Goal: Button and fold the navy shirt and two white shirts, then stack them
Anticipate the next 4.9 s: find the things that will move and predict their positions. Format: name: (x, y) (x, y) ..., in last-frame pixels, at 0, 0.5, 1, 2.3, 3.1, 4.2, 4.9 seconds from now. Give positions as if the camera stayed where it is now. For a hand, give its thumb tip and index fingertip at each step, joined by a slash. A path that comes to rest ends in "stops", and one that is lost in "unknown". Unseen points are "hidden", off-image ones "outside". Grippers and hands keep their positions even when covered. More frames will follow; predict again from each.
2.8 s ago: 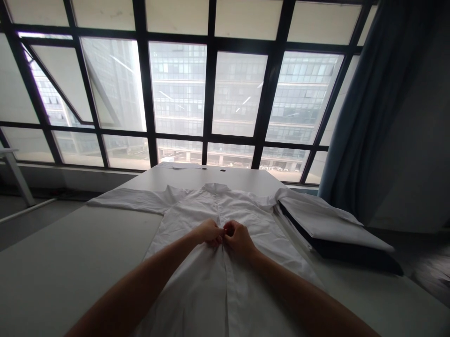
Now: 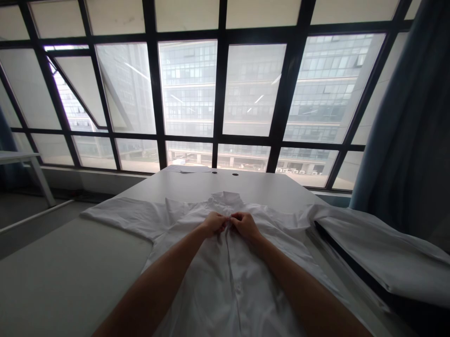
white long-sleeved shirt: (232, 262) (232, 268) (232, 268) (230, 279) (224, 274) (224, 289) (224, 298)
left hand: (231, 218)/(226, 224) (231, 218)/(228, 225) (234, 216)/(227, 226) (226, 233)/(225, 223) (218, 204)/(218, 206) unknown
right hand: (230, 219)/(227, 222) (232, 221)/(228, 222) (230, 222)/(229, 223) (233, 233)/(235, 225) (243, 211)/(240, 213) (253, 227)/(247, 213) (251, 217)/(248, 215)

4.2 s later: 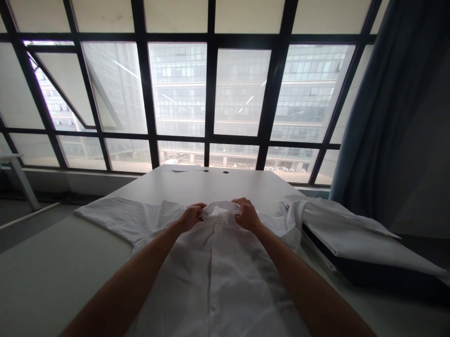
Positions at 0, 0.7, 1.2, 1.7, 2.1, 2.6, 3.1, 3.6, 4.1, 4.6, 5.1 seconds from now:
right hand: (238, 214)/(233, 203) (236, 206)/(234, 205) (236, 203)/(234, 199) (236, 216)/(240, 216) (237, 203)/(238, 199) (235, 209)/(235, 201) (236, 208)/(239, 199) (237, 206)/(229, 197) (242, 204)/(239, 203) (220, 214)/(217, 206) (217, 216)/(221, 216)

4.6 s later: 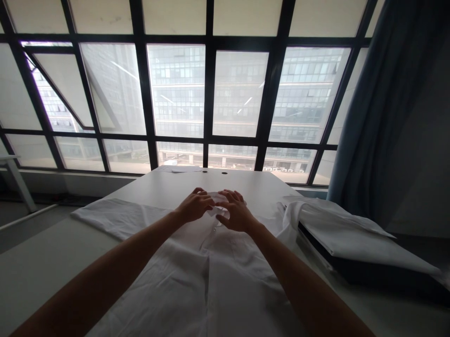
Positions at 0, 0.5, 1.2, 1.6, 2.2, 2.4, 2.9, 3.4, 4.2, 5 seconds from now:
left hand: (213, 206)/(215, 208) (199, 198)/(200, 204) (204, 202)/(206, 198) (201, 202)/(205, 203) (210, 203)/(208, 205) (210, 205)/(208, 207) (207, 206)/(205, 207) (197, 206)/(197, 203) (209, 227)/(210, 217) (212, 217)/(212, 209)
right hand: (219, 216)/(215, 207) (216, 217)/(219, 218) (220, 210)/(219, 203) (234, 204)/(231, 204) (229, 204)/(229, 205) (231, 205)/(231, 206) (234, 207)/(236, 208) (240, 208)/(241, 207) (214, 229)/(214, 227) (215, 222)/(218, 213)

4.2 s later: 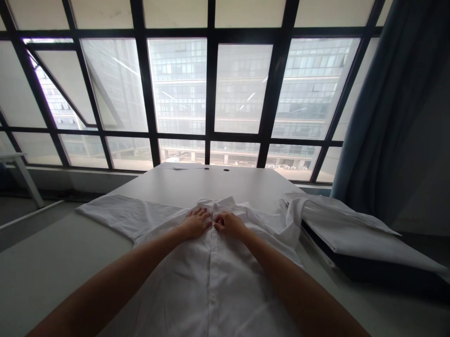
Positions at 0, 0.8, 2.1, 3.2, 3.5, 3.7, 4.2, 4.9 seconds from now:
white long-sleeved shirt: (212, 264) (214, 254) (220, 245) (213, 241) (212, 241) (214, 238) (214, 246) (211, 258)
left hand: (211, 223)/(212, 213) (214, 213)/(214, 206) (186, 191)/(183, 192) (177, 197)/(170, 193) (202, 203)/(201, 198) (203, 201)/(199, 197) (215, 239)/(210, 224) unknown
right hand: (216, 225)/(215, 223) (217, 218)/(220, 210) (247, 199)/(248, 197) (251, 206)/(257, 199) (229, 205)/(238, 202) (228, 204)/(234, 199) (216, 236)/(220, 221) (223, 245)/(227, 240)

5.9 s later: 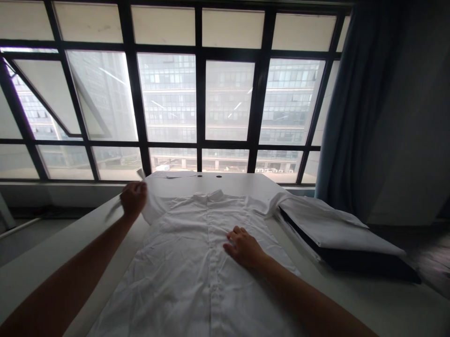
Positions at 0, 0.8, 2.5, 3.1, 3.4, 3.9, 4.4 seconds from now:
left hand: (167, 197)/(165, 198) (179, 232)/(180, 225) unknown
right hand: (225, 244)/(227, 238) (216, 229)/(214, 214) (275, 249)/(296, 283) (311, 298)/(315, 296) (281, 287)/(283, 277) (286, 297)/(289, 286) (250, 329)/(227, 275)

